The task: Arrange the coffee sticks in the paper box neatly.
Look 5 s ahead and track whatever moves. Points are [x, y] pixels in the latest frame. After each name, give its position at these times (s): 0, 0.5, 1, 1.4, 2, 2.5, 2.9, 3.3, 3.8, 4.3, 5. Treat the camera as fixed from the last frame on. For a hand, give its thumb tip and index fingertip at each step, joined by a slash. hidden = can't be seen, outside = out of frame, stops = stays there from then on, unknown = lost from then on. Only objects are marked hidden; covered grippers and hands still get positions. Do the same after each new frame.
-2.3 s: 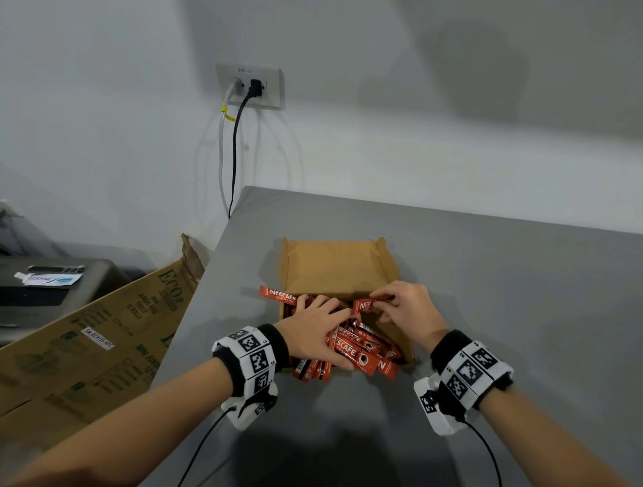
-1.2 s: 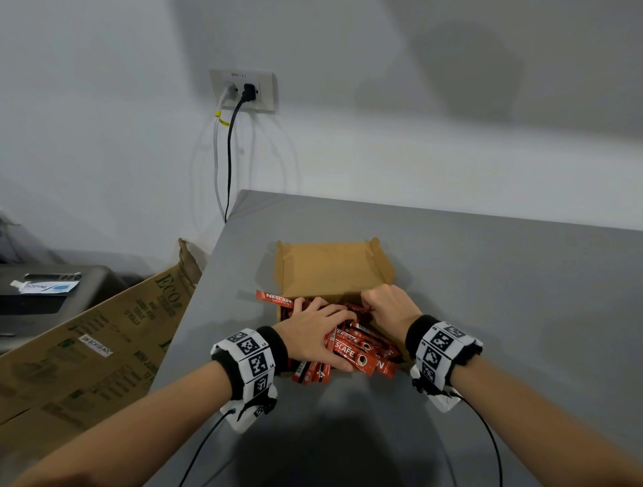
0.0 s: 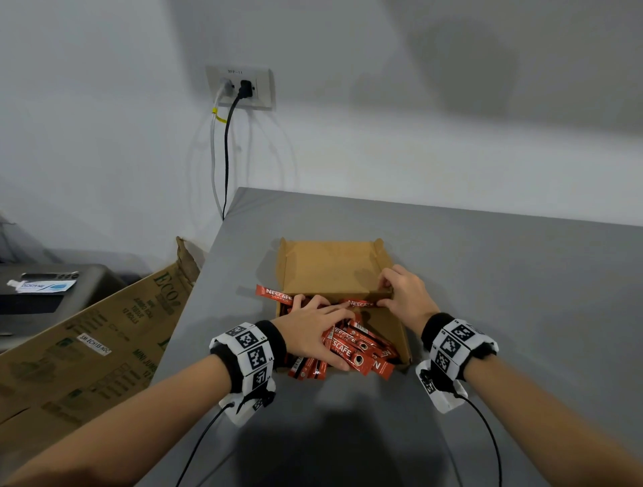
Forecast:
red Nescafe stick: hidden hidden [364, 330] [383, 293] [380, 297] [378, 292] [359, 304] [359, 307] [365, 305] [362, 306] [357, 307]
right hand: [377, 304]/[379, 290] [373, 303]/[377, 286] [364, 336]/[366, 333] [372, 287]/[376, 287] [379, 297]/[380, 289] [374, 300]/[373, 293] [371, 303]/[369, 305] [367, 305]/[364, 310] [381, 310]/[391, 300] [372, 299]/[380, 295] [374, 304]/[378, 309]

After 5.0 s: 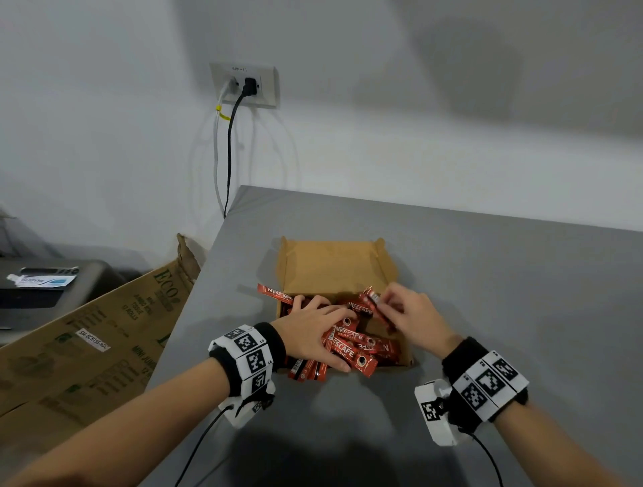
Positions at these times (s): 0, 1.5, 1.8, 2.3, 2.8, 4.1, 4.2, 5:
red Nescafe stick: [378, 309] [366, 308] stops
right hand: [375, 305]/[379, 310] [374, 311]/[369, 302] [373, 302]/[365, 304] [369, 314]/[380, 307] [378, 309]/[389, 307] stops

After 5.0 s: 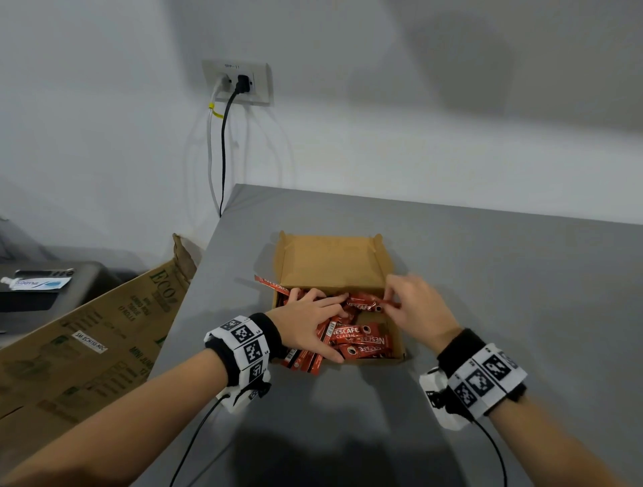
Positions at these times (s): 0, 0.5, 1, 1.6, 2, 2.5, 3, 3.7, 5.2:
red Nescafe stick: [376, 299] [373, 287] [354, 301] [352, 302] hidden hidden hidden hidden hidden
red Nescafe stick: hidden hidden hidden hidden hidden hidden [368, 301] [297, 288] [301, 231]
left hand: [343, 361]/[348, 316] [344, 364]/[346, 318] [342, 359]/[347, 318] [342, 362]/[348, 310] [342, 362]/[345, 301] stops
right hand: [380, 301]/[387, 303] [376, 289]/[368, 284] [368, 299]/[362, 299] [366, 299]/[362, 303] [358, 318]/[343, 305] [355, 322]/[346, 309] [368, 289]/[365, 288] [319, 275]/[307, 269] [360, 301]/[358, 296]

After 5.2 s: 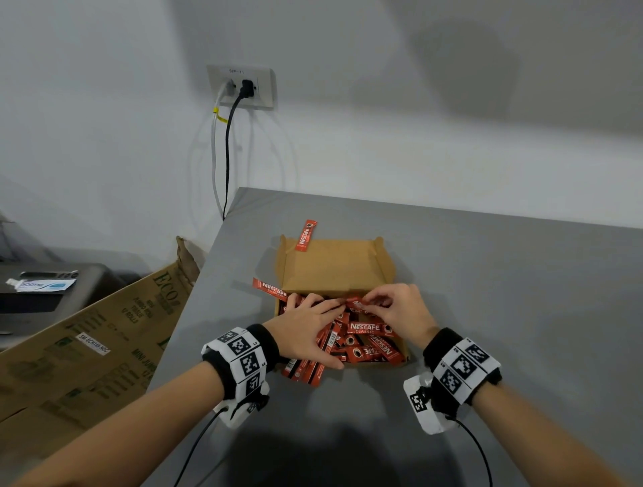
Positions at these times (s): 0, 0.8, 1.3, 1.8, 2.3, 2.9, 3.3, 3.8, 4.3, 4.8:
red Nescafe stick: [370, 327] [370, 327] [370, 327] [370, 327] [370, 327] [370, 327] [368, 328] [366, 329] [364, 330] [367, 306]
left hand: [343, 367]/[347, 304] [343, 365]/[350, 310] [343, 373]/[347, 330] [343, 370]/[348, 307] [343, 371]/[353, 302] [346, 371]/[347, 301] stops
right hand: [363, 305]/[361, 300] [369, 307]/[366, 301] [376, 305]/[373, 305] [366, 308]/[367, 302] [379, 313]/[383, 300] [368, 311]/[377, 298] [350, 318]/[347, 318] [352, 322]/[343, 321] [371, 327]/[360, 324] [369, 315]/[380, 309]

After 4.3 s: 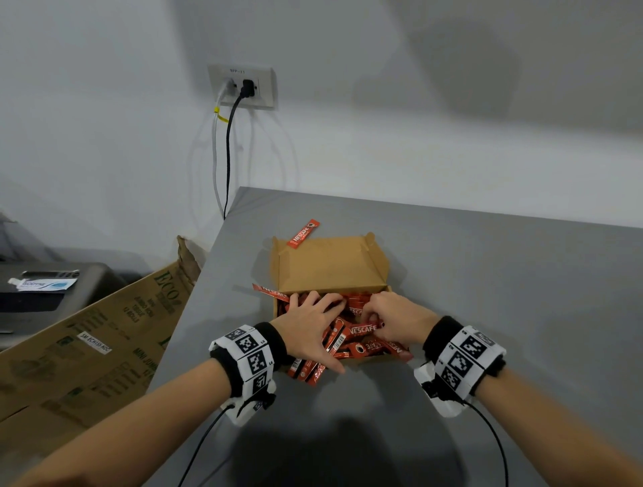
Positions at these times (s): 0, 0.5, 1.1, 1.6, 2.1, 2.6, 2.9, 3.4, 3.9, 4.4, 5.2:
red Nescafe stick: [364, 328] [366, 304] [357, 304] [354, 303] [359, 302] [362, 303] [358, 302] [355, 304] [352, 303] hidden hidden
pair of red Nescafe sticks: hidden hidden [315, 362] [343, 414] stops
red Nescafe stick: hidden hidden hidden hidden hidden hidden hidden hidden hidden [350, 331] [363, 300]
left hand: [345, 370]/[345, 299] [340, 367]/[345, 301] [346, 365]/[344, 298] [345, 305]/[345, 303] [344, 298]/[347, 297] [344, 299]/[343, 298] [343, 300]/[342, 300] stops
right hand: [372, 326]/[361, 323] [369, 314]/[381, 307] [379, 308]/[375, 313] [367, 309]/[366, 308] [374, 313]/[377, 307] [380, 307]/[384, 310] [369, 305]/[371, 304] [360, 313]/[370, 306] [367, 306]/[364, 305] [359, 321]/[345, 308] [362, 305]/[362, 297]

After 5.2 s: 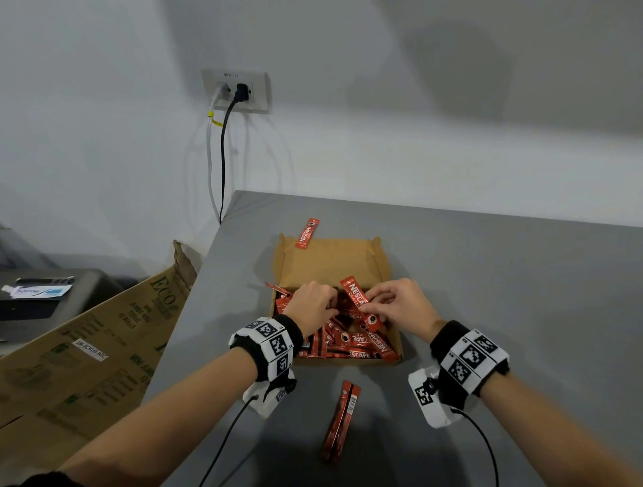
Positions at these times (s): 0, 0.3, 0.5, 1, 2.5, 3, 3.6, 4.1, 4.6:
red Nescafe stick: [361, 303] [371, 300] [386, 301] [360, 306] hidden hidden hidden hidden hidden
red Nescafe stick: [380, 344] [380, 344] [380, 344] [370, 334] [325, 390] stops
red Nescafe stick: hidden hidden hidden hidden [368, 305] [352, 315] [348, 311] [355, 308] [355, 308]
red Nescafe stick: hidden hidden hidden hidden [361, 336] [361, 336] [361, 336] [354, 330] [376, 299]
right hand: [359, 308]/[360, 301] [368, 302]/[369, 298] [384, 298]/[388, 303] [359, 351]/[376, 329] [358, 313]/[364, 303] [362, 310]/[356, 310] [357, 309]/[355, 313] [352, 336]/[362, 326] [373, 294]/[382, 303]

